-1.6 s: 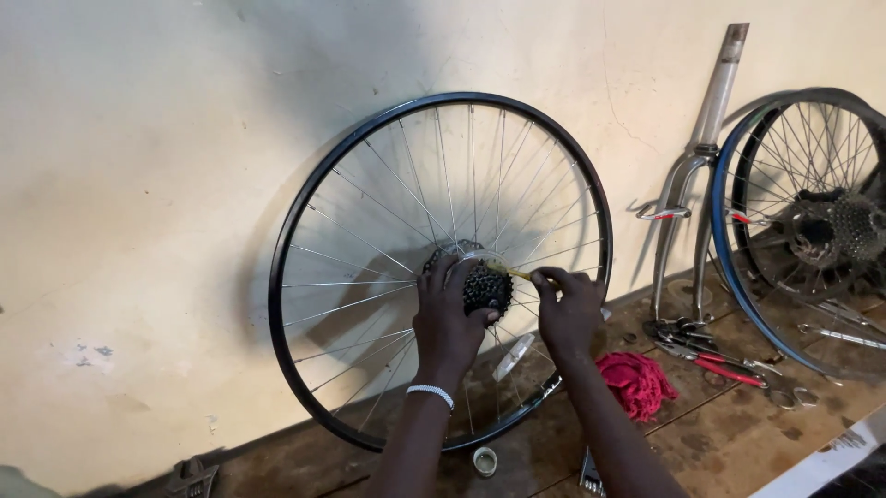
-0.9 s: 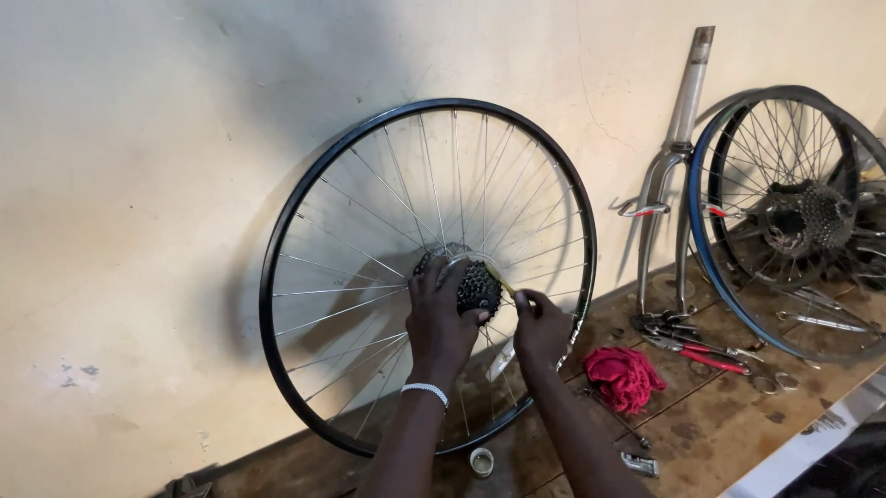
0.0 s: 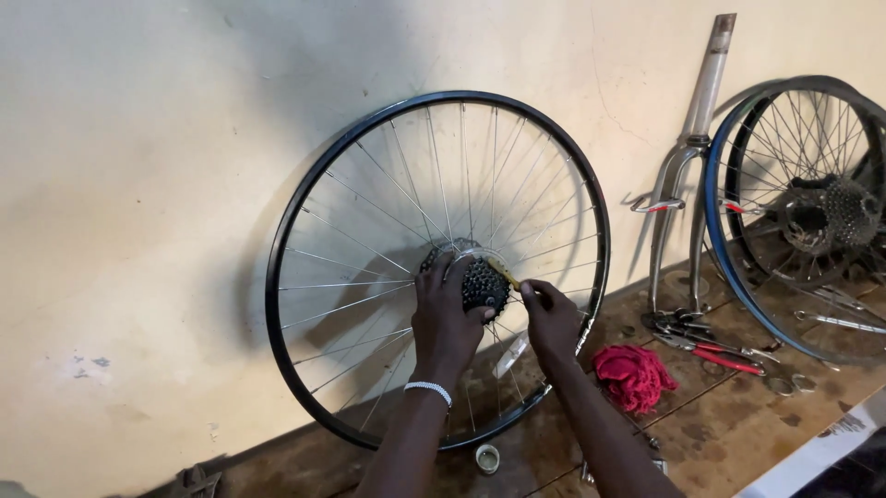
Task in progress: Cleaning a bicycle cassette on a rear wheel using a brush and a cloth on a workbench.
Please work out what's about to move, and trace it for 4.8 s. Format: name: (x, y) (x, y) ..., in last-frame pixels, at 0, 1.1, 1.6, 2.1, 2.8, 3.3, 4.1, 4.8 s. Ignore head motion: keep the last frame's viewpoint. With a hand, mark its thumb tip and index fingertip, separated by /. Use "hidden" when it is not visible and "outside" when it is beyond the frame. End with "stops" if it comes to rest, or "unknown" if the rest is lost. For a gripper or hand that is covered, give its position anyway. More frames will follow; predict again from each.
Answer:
yellow toothbrush: (511, 279) (508, 294) (523, 288) (521, 287) (516, 285) (528, 286) (531, 278) (534, 297)
left hand: (493, 309)/(471, 256) (497, 309)/(486, 261) (508, 306)/(498, 259) (509, 309)/(498, 260) (514, 306)/(498, 256) (513, 304)/(500, 259) (516, 308)/(503, 258) (522, 305)/(507, 248)
right hand: (521, 284)/(522, 283) (514, 289)/(532, 292) (527, 281)/(542, 281) (528, 278)/(542, 281) (527, 288)/(528, 286) (539, 287)/(542, 290) (539, 276)/(543, 273) (547, 306)/(544, 309)

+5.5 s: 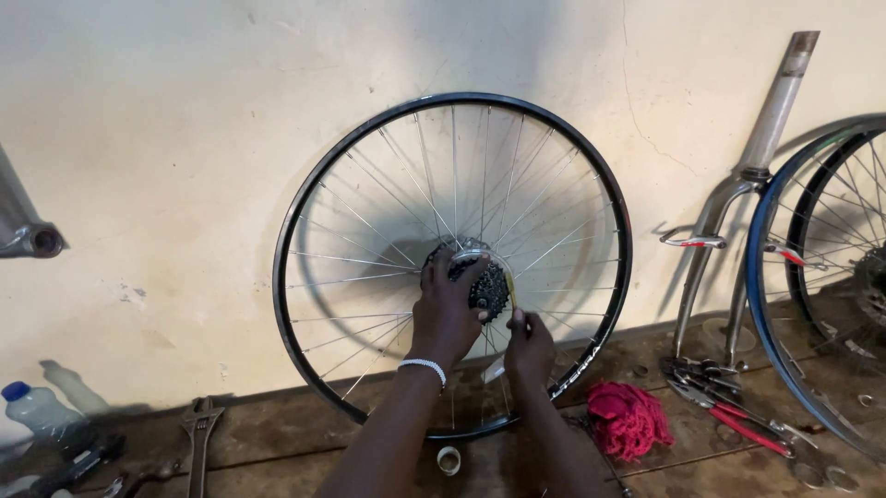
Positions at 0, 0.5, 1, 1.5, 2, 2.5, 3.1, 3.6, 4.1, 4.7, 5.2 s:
yellow toothbrush: (514, 300) (512, 291) (504, 319) (500, 333) (502, 324) (486, 391) (483, 459) (486, 473) (474, 486) (493, 472) (506, 410)
left hand: (487, 315)/(486, 261) (487, 313)/(487, 259) (481, 316)/(484, 258) (488, 313)/(486, 262) (489, 315)/(486, 263) (485, 320)/(474, 251) (445, 473)/(441, 446) (443, 480)/(464, 449) (448, 478)/(466, 452) (460, 478)/(460, 453) (434, 357)/(438, 331)
right hand: (522, 309)/(511, 322) (521, 301)/(509, 315) (508, 333)/(494, 350) (506, 346)/(497, 359) (509, 338)/(493, 353) (491, 406)/(493, 415) (499, 469)/(504, 467) (503, 483)/(505, 479) outside (500, 489)/(508, 490) (513, 433)/(515, 447)

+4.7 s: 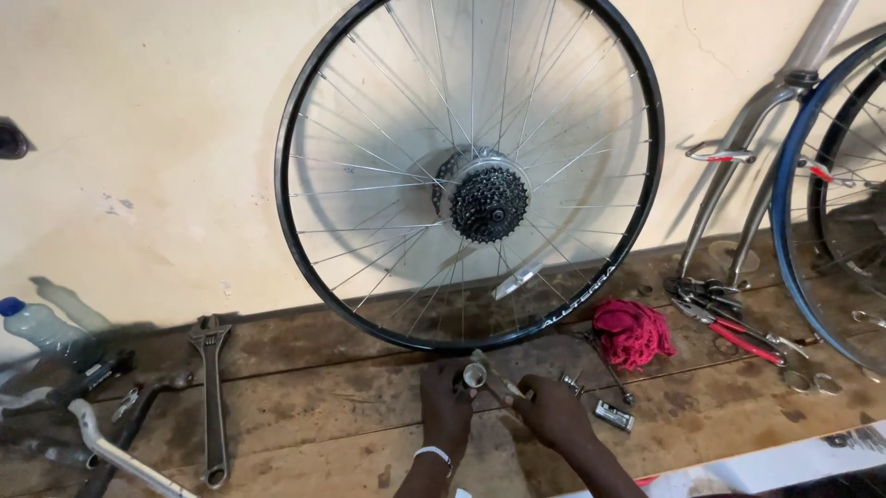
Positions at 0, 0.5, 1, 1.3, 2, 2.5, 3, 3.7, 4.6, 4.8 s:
yellow toothbrush: (505, 383) (524, 325) (541, 221) (534, 205) (540, 194) (532, 182) (531, 193) (548, 223) (538, 212) (537, 233)
left hand: (474, 389)/(474, 367) (454, 273)/(458, 246) (494, 227)/(459, 185) (508, 215)/(472, 168) (515, 210)/(493, 172) (512, 209)/(490, 166) (512, 209)/(494, 169) (518, 209)/(499, 166) stops
right hand: (513, 398)/(519, 399) (531, 346)/(532, 359) (554, 240)/(549, 240) (560, 204)/(561, 206) (564, 188)/(567, 191) (556, 183)/(559, 185) (555, 196)/(556, 198) (566, 234)/(558, 237) (547, 235)/(541, 249) (545, 255)/(535, 266)

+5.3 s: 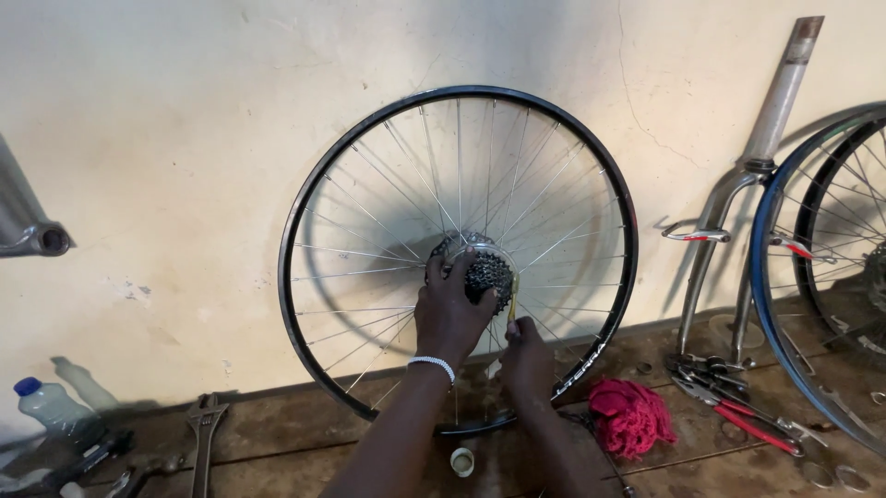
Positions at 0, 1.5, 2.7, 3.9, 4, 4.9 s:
yellow toothbrush: (512, 304) (503, 305) (504, 308) (510, 314) (515, 314) (528, 420)
left hand: (490, 290)/(468, 252) (491, 296)/(469, 254) (495, 293)/(472, 255) (491, 295)/(469, 257) (490, 294)/(467, 257) (444, 417)/(442, 415)
right hand: (518, 324)/(509, 334) (500, 325)/(496, 338) (497, 342)/(477, 351) (484, 324)/(470, 341) (494, 333)/(477, 347) (532, 429)/(534, 452)

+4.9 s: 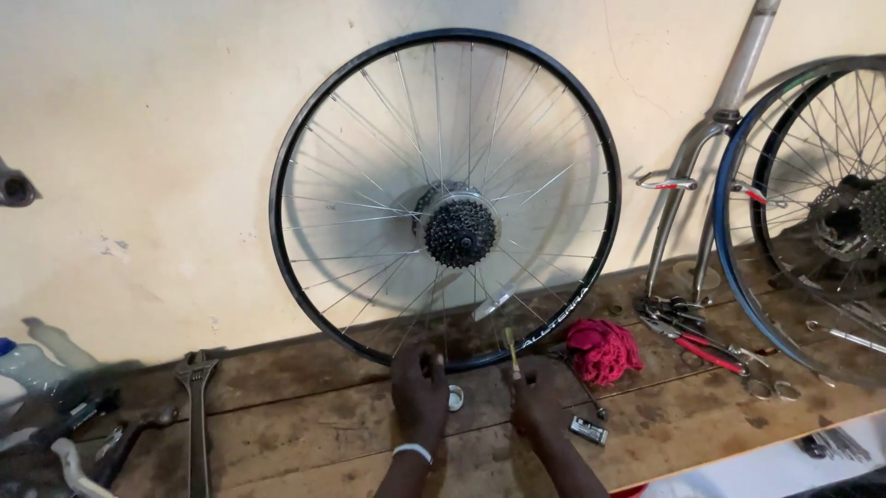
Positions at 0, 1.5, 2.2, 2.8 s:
yellow toothbrush: (514, 358) (473, 415) (492, 370) (487, 371)
small white cap: (454, 398) (452, 401) (441, 258) (455, 223)
left hand: (436, 358)/(434, 356) (452, 412)/(456, 397) (452, 273)/(436, 248) (470, 235)/(459, 211)
right hand: (517, 366)/(519, 386) (485, 418)/(484, 424) (509, 385)/(501, 389) (501, 384)/(501, 388)

